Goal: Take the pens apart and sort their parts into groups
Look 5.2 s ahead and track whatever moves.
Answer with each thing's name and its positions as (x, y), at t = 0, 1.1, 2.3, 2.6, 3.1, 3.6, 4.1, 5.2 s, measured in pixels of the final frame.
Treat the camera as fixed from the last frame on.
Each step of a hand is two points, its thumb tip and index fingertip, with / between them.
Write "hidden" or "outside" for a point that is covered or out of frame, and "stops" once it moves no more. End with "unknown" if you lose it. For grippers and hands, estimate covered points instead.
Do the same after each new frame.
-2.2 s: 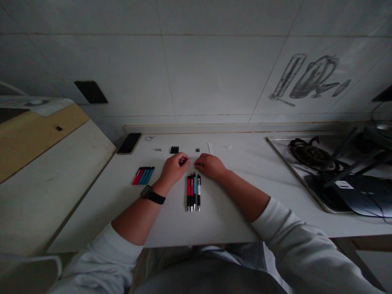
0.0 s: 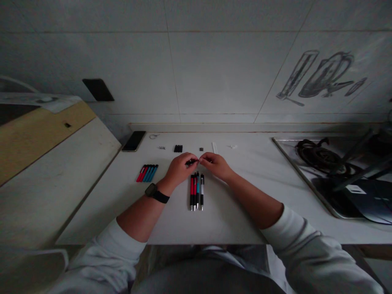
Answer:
black pen grip section: (190, 163) (188, 161) (188, 161) (189, 162) (189, 161) (190, 162) (198, 159) (198, 159)
small dark pen spring: (198, 160) (204, 148) (202, 149) stops
left hand: (196, 163)/(198, 163) (192, 160)/(193, 160) (193, 161)/(194, 161) (193, 162)/(194, 161) (194, 162)/(194, 162) (195, 164)/(194, 157) (197, 164)/(197, 158) (192, 157)/(190, 164)
right hand: (199, 161)/(199, 163) (208, 147)/(206, 147) (204, 149)/(204, 149) (203, 148)/(201, 146) (202, 153)/(197, 149) (202, 153)/(199, 153) (204, 157)/(204, 163) (201, 161)/(201, 161)

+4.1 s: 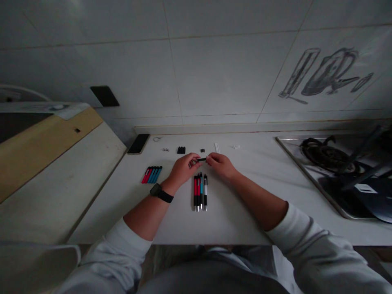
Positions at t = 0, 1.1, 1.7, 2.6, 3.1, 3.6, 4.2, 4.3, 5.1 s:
black pen grip section: (201, 160) (201, 160) (200, 160) (203, 160) (204, 160) (206, 160) (205, 159) (206, 158) (186, 149)
silver pen tip cone: hidden (194, 159) (196, 161) (168, 150) stops
left hand: (200, 165)/(200, 159) (195, 158)/(192, 165) (196, 158)/(192, 166) (167, 147)/(170, 148) (169, 151)/(171, 152) (170, 150)/(172, 146) (203, 166)/(210, 158) (203, 166)/(209, 157) (184, 155)/(187, 148)
right hand: (206, 158)/(207, 164) (204, 162)/(204, 162) (204, 162)/(203, 162) (206, 162)/(204, 161) (205, 163)/(203, 161) (204, 162)/(203, 160) (205, 160)/(207, 149) stops

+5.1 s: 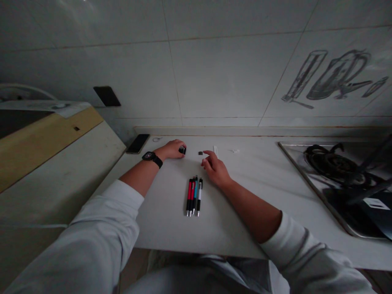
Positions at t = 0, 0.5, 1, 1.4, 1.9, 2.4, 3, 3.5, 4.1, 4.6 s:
white pen barrel with black clip: (200, 190) (200, 190) (199, 195) (202, 172) (199, 167) (195, 163) (194, 163) (194, 162) (195, 163) (196, 164)
black pen grip section: (198, 206) (198, 206) (198, 206) (205, 189) (212, 170) (206, 164) (207, 163) (206, 164) (207, 165) (209, 166)
left hand: (182, 156)/(186, 150) (181, 153)/(188, 145) (191, 164)/(195, 159) (197, 169)/(200, 162) (195, 168)/(197, 166) (193, 164)/(194, 163) (192, 164)/(193, 163) (190, 163)/(190, 161) (192, 163)/(191, 162) (192, 165)/(192, 164)
right hand: (204, 161)/(203, 153) (204, 164)/(200, 162) (198, 190)/(199, 189) (208, 177)/(205, 171) (206, 169)/(204, 164) (209, 164)/(208, 169) (208, 165)/(206, 164) (209, 164)/(208, 165) (208, 168)/(207, 167) (207, 169)/(206, 168)

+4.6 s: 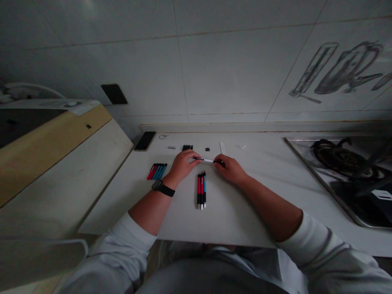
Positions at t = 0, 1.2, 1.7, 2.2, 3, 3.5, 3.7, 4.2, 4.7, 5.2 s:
white pen barrel with black clip: (205, 160) (200, 161) (198, 159) (171, 167) (169, 173) (164, 174) (164, 174) (165, 173) stops
black pen grip section: (218, 162) (224, 163) (223, 162) (223, 162) (223, 163) (222, 163) (223, 163) (221, 161) (209, 163) (206, 163)
thin white ink refill: hidden (212, 159) (210, 159) (211, 160) (210, 160) (208, 161) (209, 160) (210, 154) (218, 155) (220, 154)
left hand: (201, 161)/(201, 160) (196, 156)/(197, 158) (195, 154)/(193, 153) (175, 157)/(175, 157) (174, 166)/(173, 165) (169, 165)/(169, 164) (168, 165)/(168, 165) (196, 161)/(196, 161) (211, 167)/(211, 162) (209, 167)/(210, 164)

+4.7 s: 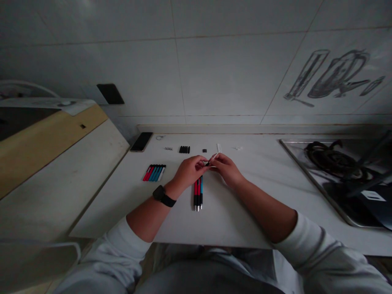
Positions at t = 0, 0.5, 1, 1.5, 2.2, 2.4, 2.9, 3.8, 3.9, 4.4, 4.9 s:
black pen grip section: (206, 164) (203, 165) (193, 162) (192, 162) stops
thin white ink refill: (215, 157) (217, 156) (225, 147) (223, 150) stops
left hand: (208, 168)/(208, 163) (206, 168)/(207, 166) (199, 163)/(200, 163) (197, 162)/(198, 162) (198, 162)/(198, 163) (198, 163)/(198, 163) (197, 163)/(197, 163) stops
right hand: (211, 160)/(213, 162) (214, 158)/(215, 160) (227, 147)/(226, 145) (225, 152)/(224, 149) (225, 155)/(221, 152) (225, 155)/(222, 152) (222, 159)/(220, 154) (222, 156)/(220, 153) (219, 156)/(216, 154) (203, 166)/(201, 167) (252, 140)/(249, 138)

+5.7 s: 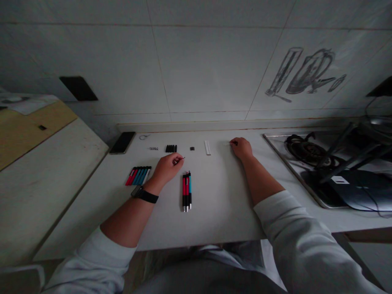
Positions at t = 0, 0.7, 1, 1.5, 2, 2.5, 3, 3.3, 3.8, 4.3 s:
small dark pen spring: (184, 158) (184, 158) (189, 158) (192, 154) (197, 136) (196, 147) stops
right hand: (232, 144)/(231, 143) (235, 140)/(233, 137) (198, 155)/(197, 155) (192, 149)/(193, 150) (199, 136)/(197, 136) (198, 145)/(196, 145) (198, 146)/(196, 147) (198, 146)/(196, 146) (196, 148)/(196, 147) (195, 149)/(195, 146)

